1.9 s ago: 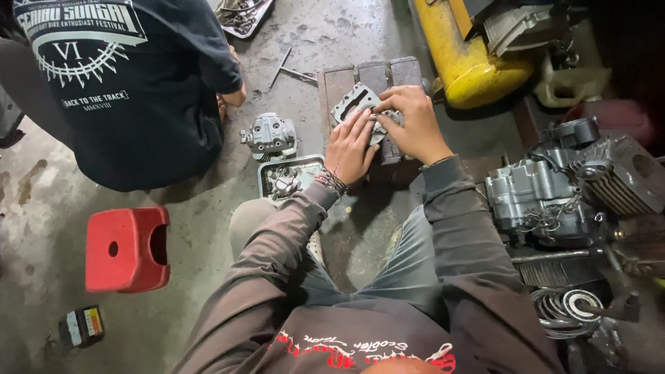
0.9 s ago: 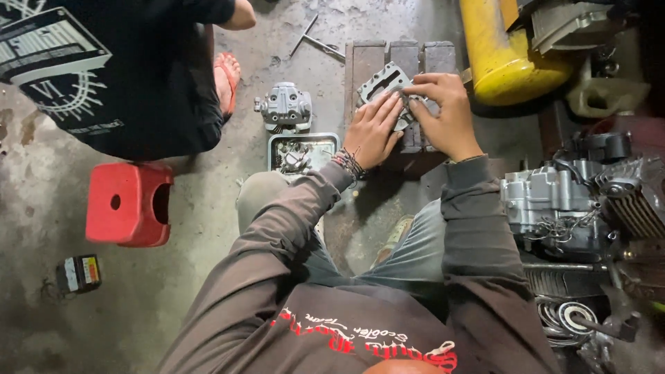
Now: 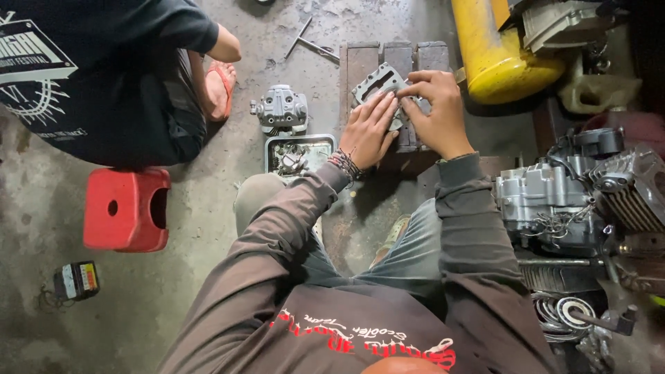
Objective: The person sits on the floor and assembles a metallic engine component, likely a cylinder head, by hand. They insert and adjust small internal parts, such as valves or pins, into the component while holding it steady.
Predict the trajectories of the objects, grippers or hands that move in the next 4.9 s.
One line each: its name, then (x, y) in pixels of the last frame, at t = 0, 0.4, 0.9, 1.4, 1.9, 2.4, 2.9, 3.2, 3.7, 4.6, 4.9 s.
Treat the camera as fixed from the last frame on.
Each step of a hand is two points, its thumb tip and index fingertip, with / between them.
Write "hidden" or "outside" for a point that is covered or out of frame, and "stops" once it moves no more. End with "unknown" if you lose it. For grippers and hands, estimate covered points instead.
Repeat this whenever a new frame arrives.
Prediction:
right hand: (405, 102)/(403, 95) (403, 101)/(404, 96) (396, 97)/(413, 99) (403, 95)/(405, 88) (398, 96)/(413, 98) (403, 97)/(405, 94) (403, 102)/(413, 99) (407, 101)/(408, 98) (404, 96)/(421, 97) (404, 100)/(410, 97) (405, 97)/(408, 96)

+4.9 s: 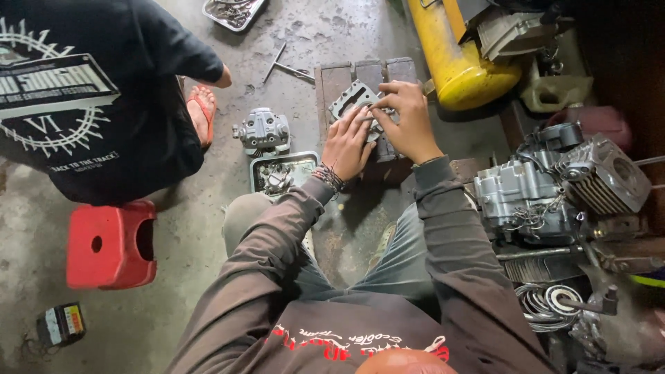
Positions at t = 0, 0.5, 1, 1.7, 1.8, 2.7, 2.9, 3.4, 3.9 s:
right hand: (372, 112)/(375, 111) (366, 110)/(378, 102) (374, 115)/(373, 112) (371, 116)/(374, 112) (368, 113)/(387, 118) (371, 113)/(382, 113) (372, 112)/(376, 105) (363, 112)/(386, 112) (374, 109)/(376, 103)

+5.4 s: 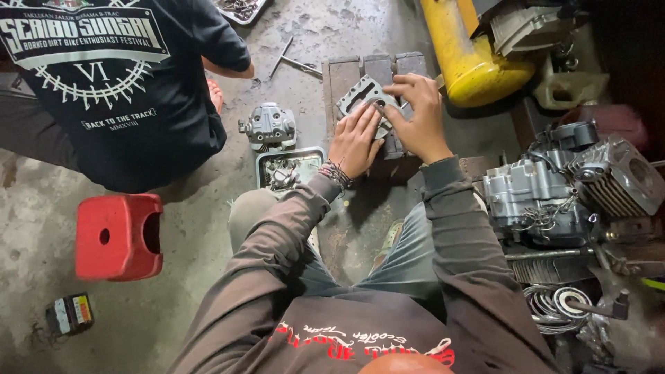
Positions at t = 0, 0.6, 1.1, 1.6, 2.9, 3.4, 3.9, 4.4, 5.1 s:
right hand: (381, 108)/(384, 96) (371, 110)/(388, 100) (381, 116)/(386, 92) (388, 124)/(386, 110) (386, 128)/(400, 79) (388, 115)/(394, 92) (379, 125)/(386, 90) (395, 105)/(410, 104) (387, 112)/(398, 102)

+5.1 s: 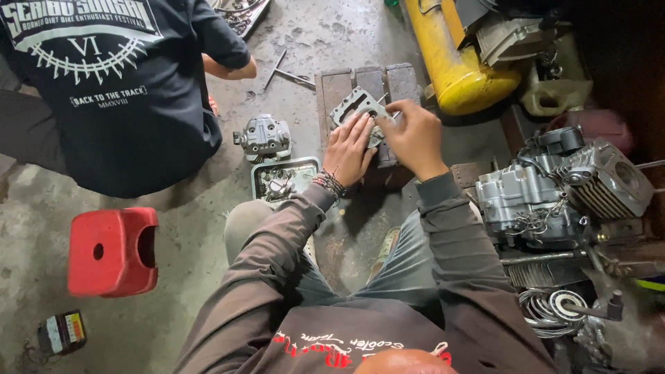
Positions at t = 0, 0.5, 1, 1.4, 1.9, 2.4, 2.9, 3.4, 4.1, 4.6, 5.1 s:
right hand: (378, 121)/(388, 111) (373, 125)/(379, 108) (375, 131)/(382, 103) (370, 130)/(367, 109) (389, 118)/(393, 112) (379, 123)/(381, 109) (390, 112)/(398, 114) (384, 115)/(388, 108) (377, 126)/(381, 110) (358, 159)/(354, 134) (371, 146)/(380, 107)

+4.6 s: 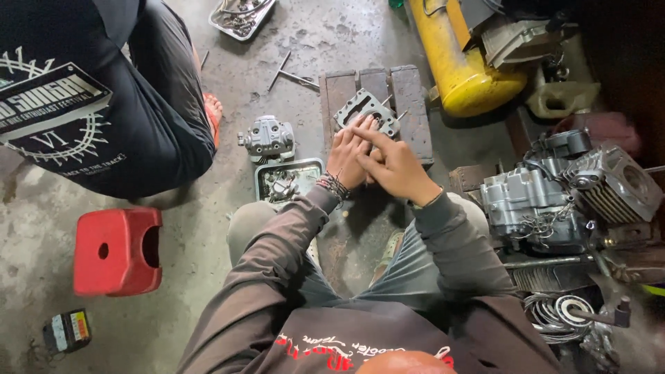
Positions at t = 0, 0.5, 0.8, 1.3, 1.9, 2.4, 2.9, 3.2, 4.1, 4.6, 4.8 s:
right hand: (359, 160)/(355, 135) (373, 147)/(382, 108) (371, 144)/(377, 108) (384, 127)/(389, 109) (384, 132)/(386, 117) (377, 139)/(382, 109) (385, 131)/(392, 112) (381, 130)/(388, 108) (383, 126)/(396, 111) (380, 134)/(386, 113) (375, 140)/(379, 115)

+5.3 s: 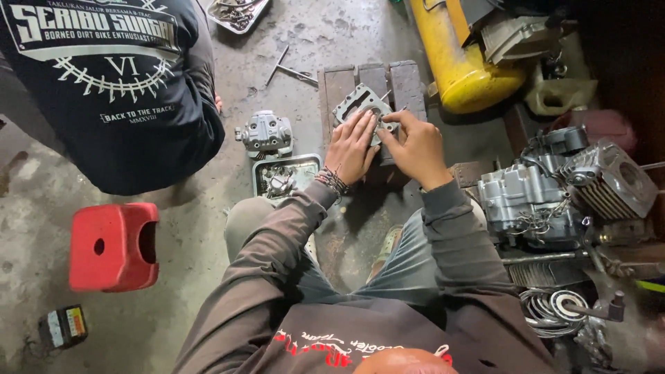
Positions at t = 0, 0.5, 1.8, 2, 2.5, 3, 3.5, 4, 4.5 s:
right hand: (380, 135)/(384, 124) (382, 131)/(383, 123) (381, 129)/(382, 127) (383, 129)/(386, 126) (391, 121)/(395, 119) (381, 129)/(384, 115) stops

